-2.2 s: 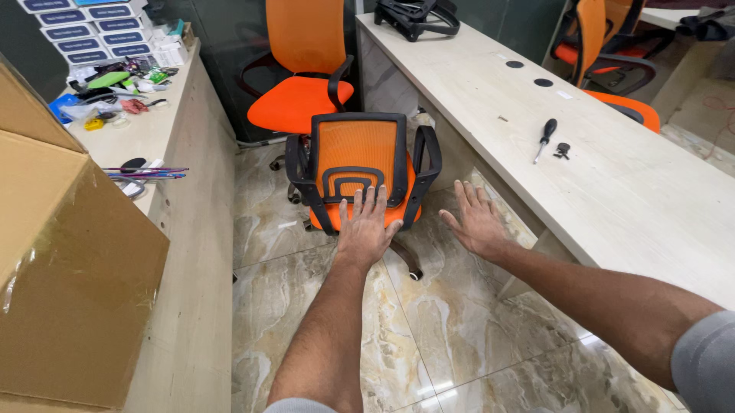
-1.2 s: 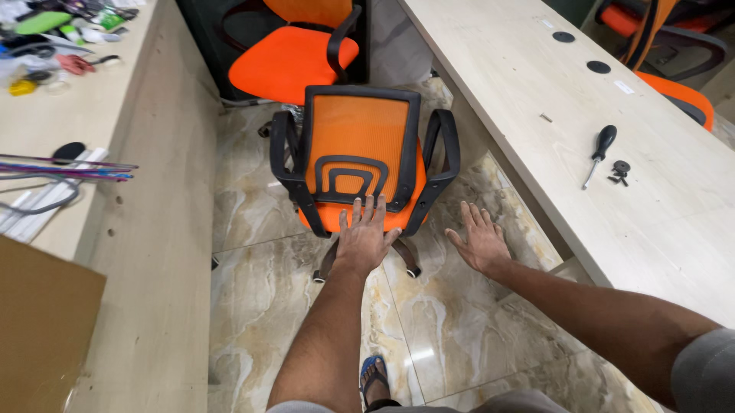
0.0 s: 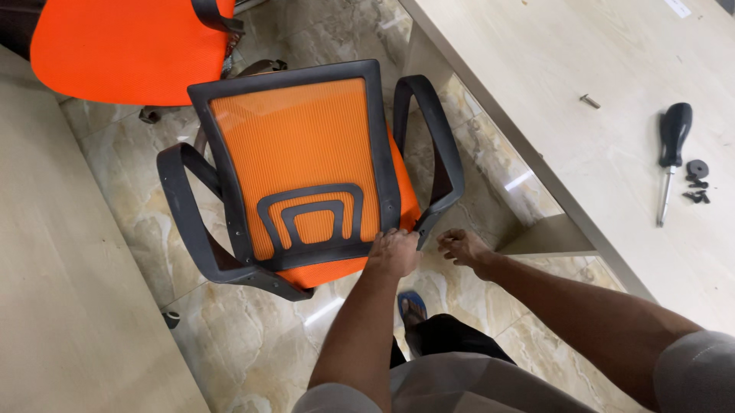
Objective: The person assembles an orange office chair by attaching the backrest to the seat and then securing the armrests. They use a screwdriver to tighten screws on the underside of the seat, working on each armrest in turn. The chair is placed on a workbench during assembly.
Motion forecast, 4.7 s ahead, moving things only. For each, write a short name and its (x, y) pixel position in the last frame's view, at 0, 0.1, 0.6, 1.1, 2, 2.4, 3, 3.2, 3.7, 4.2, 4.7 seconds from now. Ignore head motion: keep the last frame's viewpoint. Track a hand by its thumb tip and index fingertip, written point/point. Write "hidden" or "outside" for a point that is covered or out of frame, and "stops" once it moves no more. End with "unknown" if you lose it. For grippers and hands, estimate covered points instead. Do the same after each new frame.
bunch of black screws with a round washer: (697, 181) (697, 181) (697, 181) (697, 181) (697, 181) (697, 181) (722, 182) (731, 182) outside outside outside
silver bolt: (590, 101) (590, 101) (590, 101) (590, 101) (590, 101) (590, 101) (590, 101) (611, 117) (667, 158) (727, 203) hidden
black screw: hidden hidden (430, 208) (448, 239) (705, 208) (687, 183) hidden hidden hidden hidden hidden
left hand: (421, 255)/(413, 239) (419, 247)/(411, 229) (404, 242)/(395, 217) (407, 236)/(404, 222) (641, 196)/(648, 181) (691, 179)/(698, 161) (629, 141)/(650, 93) (611, 126)/(621, 93) (685, 123)/(709, 99) (732, 201)/outside outside
right hand: (442, 240)/(440, 242) (438, 237)/(437, 238) (434, 217)/(436, 219) (452, 239)/(455, 246) (702, 218)/(694, 220) (700, 181)/(706, 179) outside/(731, 170) outside outside outside (733, 224)/outside

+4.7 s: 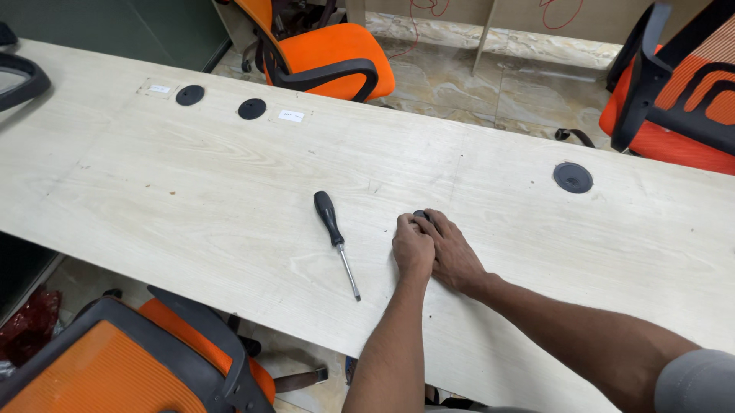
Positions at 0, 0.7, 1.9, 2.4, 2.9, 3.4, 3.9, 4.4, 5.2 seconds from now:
orange mesh chair backrest: (103, 373) (103, 373) (103, 373) (103, 373) (103, 373) (103, 373) (103, 373) (129, 403) (148, 383)
black-handled screwdriver: (336, 240) (332, 238) (541, 228) (503, 229) (503, 229) (503, 229) hidden hidden hidden
bunch of black screws with a round washer: (420, 218) hidden (492, 223) (482, 224) (469, 244) (456, 264) hidden hidden hidden
left hand: (420, 230)/(415, 220) (372, 249)/(348, 243) (508, 246)/(496, 213) (460, 258)/(455, 223) (408, 269)/(399, 239) (253, 345)/(251, 330) outside outside outside
right hand: (409, 260)/(419, 218) (446, 237)/(443, 221) (546, 251)/(543, 259) (467, 253)/(466, 223) (438, 240)/(432, 213) (308, 334)/(287, 308) outside outside outside

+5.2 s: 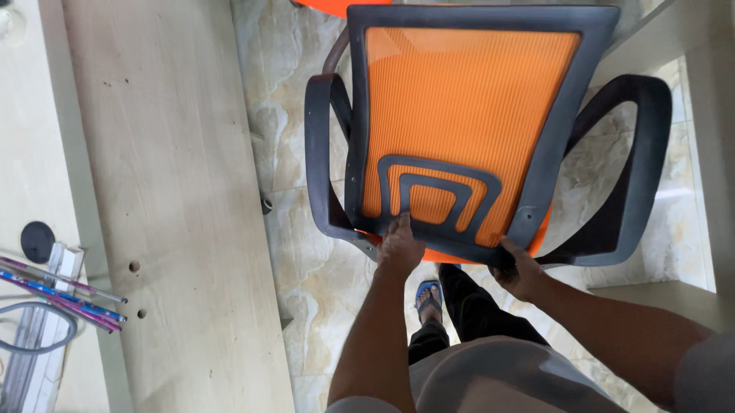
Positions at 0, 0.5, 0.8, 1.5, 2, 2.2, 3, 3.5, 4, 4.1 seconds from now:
orange mesh chair backrest: (459, 132) (458, 118) (459, 90) outside outside outside outside outside outside outside
left hand: (421, 245)/(402, 212) (451, 275)/(457, 221) (457, 218)/(462, 174) outside outside unknown
right hand: (502, 236)/(498, 249) (519, 241)/(517, 242) (561, 171)/(547, 175) unknown

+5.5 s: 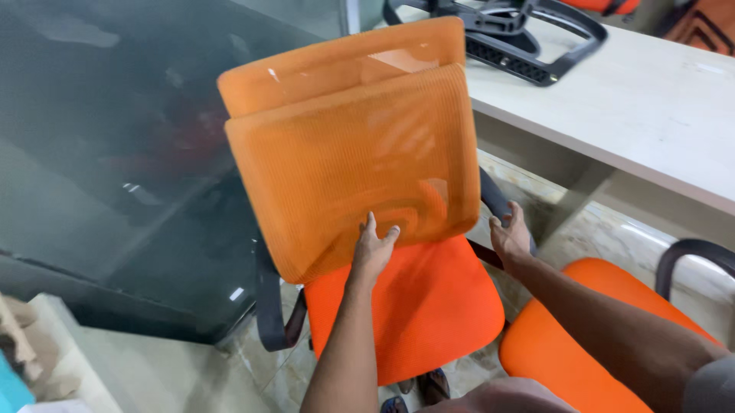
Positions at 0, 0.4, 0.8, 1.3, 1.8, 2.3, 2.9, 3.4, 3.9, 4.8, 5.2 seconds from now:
orange office chair with armrests and no backrest: (597, 344) (597, 344) (597, 344) (597, 344) (597, 344) (597, 344) (616, 367) (641, 390) outside outside outside
left hand: (396, 228)/(365, 212) (489, 312)/(470, 291) (541, 340)/(520, 319) outside/(672, 394) outside outside outside outside outside outside outside
right hand: (494, 219)/(512, 203) (605, 391)/(621, 382) outside outside outside outside outside outside outside outside outside

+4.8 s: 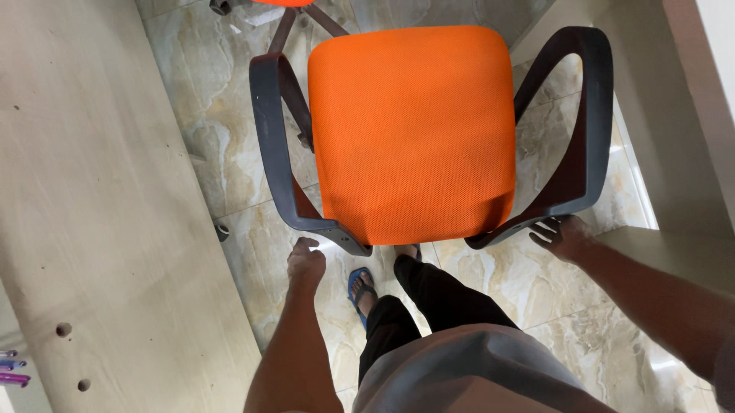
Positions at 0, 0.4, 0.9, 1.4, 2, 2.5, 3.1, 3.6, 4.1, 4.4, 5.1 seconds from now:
orange office chair with armrests and no backrest: (413, 135) (413, 135) (412, 117) (419, 138) (406, 126) (437, 153) (717, 102) hidden hidden hidden outside
left hand: (313, 253)/(314, 243) (322, 255)/(322, 244) (303, 175)/(318, 168) (286, 169)/(310, 156) (256, 192)/(280, 164) (204, 112)/(262, 99) unknown
right hand: (557, 211)/(545, 210) (557, 213)/(545, 210) (544, 176)/(525, 172) (566, 171)/(543, 169) (589, 101)/(552, 106) (706, 120)/(649, 123) unknown

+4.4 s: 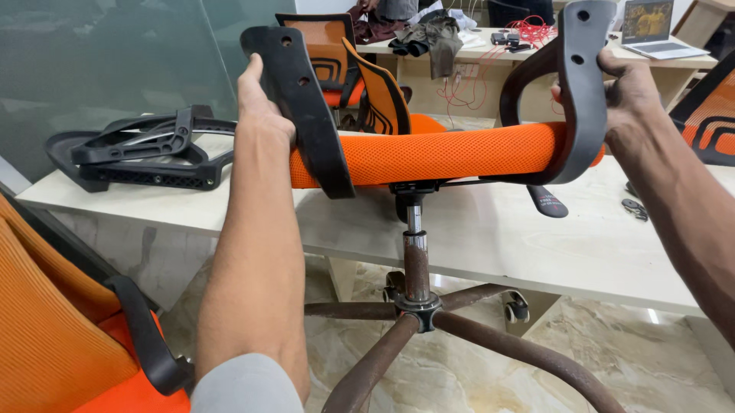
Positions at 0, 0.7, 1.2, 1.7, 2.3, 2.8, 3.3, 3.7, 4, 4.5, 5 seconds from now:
orange office chair with armrests and no backrest: (436, 155) (434, 168) (433, 183) (404, 175) (448, 155) (480, 155) (494, 165) (469, 155) (478, 147) (514, 132) (518, 125)
left hand: (254, 53)/(286, 56) (224, 107)/(233, 107) (449, 320)/(414, 292) (399, 280)/(425, 276) (371, 255)/(385, 250) (352, 255)/(363, 247) (316, 227)/(319, 227) (290, 194)/(290, 199) (296, 122)/(286, 132) outside outside
right hand: (608, 52)/(578, 60) (607, 79)/(588, 81) (620, 94)/(598, 100) (648, 85)/(622, 96) (646, 95)/(626, 112) (677, 137)/(640, 155) (634, 159)/(598, 169) (573, 211)/(543, 213) (539, 242)/(512, 244) (505, 242)/(475, 245) (480, 232)/(458, 232)

